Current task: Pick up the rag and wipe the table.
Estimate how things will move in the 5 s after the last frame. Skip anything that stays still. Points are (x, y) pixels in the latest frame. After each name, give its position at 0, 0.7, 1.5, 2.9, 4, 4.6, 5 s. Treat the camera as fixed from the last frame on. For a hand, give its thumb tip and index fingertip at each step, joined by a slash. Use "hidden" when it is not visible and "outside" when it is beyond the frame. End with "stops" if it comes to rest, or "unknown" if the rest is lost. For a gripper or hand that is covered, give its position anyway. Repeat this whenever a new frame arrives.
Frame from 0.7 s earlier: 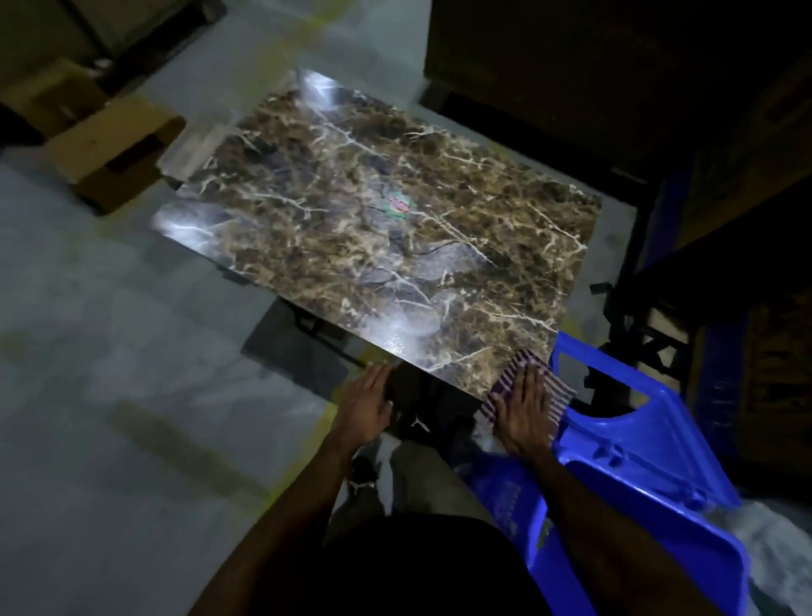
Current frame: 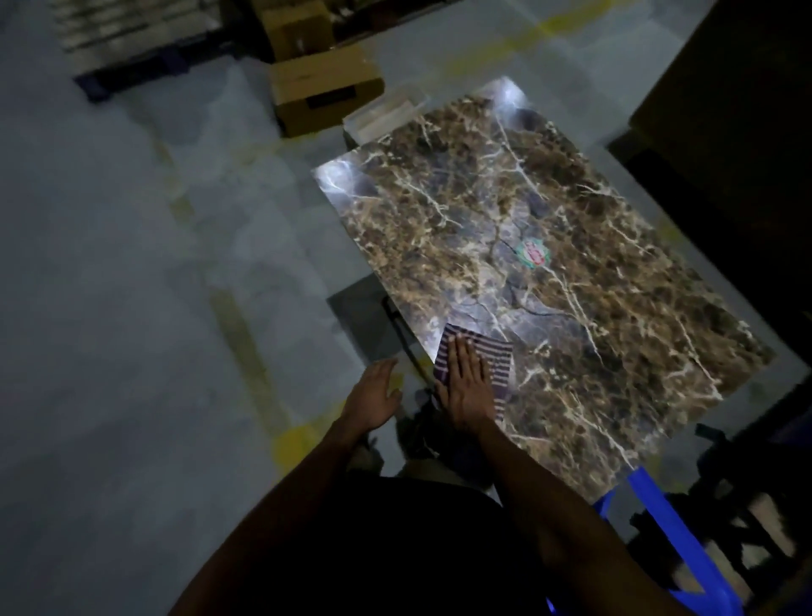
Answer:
purple and white checked rag: (475, 366) (444, 326) (347, 182) (440, 115) (485, 98) (510, 98) (569, 158)
left hand: (401, 391)/(393, 362) (362, 312)/(368, 286) (309, 178)/(307, 171) (386, 140)/(388, 142) (439, 117)/(436, 124) (464, 106)/(470, 81) (472, 126)/(486, 109)
right hand: (438, 378)/(456, 347) (415, 341)/(427, 309) (318, 184)/(333, 169) (420, 104)/(430, 114) (461, 88)/(471, 93) (510, 74)/(516, 91) (583, 138)/(582, 159)

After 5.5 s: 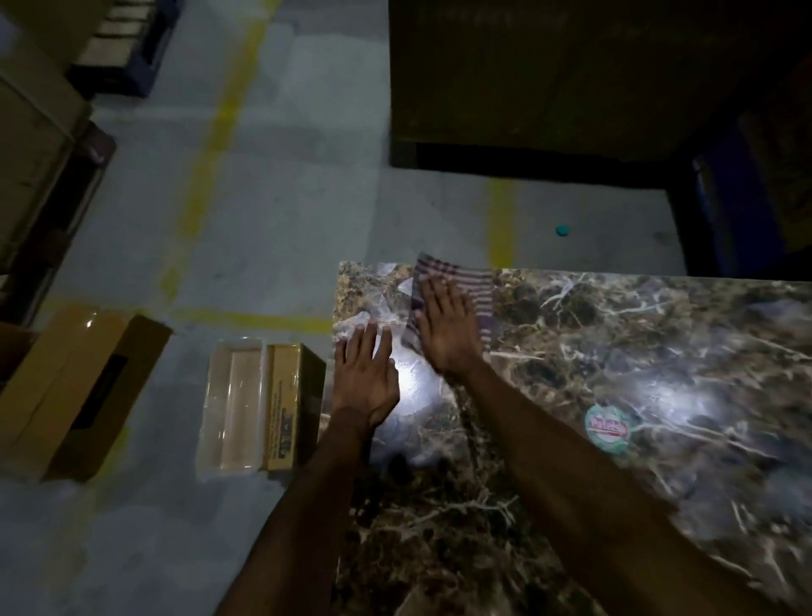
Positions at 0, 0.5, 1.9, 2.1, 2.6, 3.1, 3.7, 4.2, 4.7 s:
purple and white checked rag: (453, 302) (467, 422) outside outside outside outside outside (139, 546) (200, 421)
left hand: (390, 362)/(382, 333) (426, 426)/(425, 415) outside outside outside outside outside (105, 550)/(114, 543) (186, 425)/(177, 422)
right hand: (422, 310)/(430, 279) (434, 448)/(431, 409) outside outside outside outside outside (151, 534)/(166, 518) (219, 419)/(225, 413)

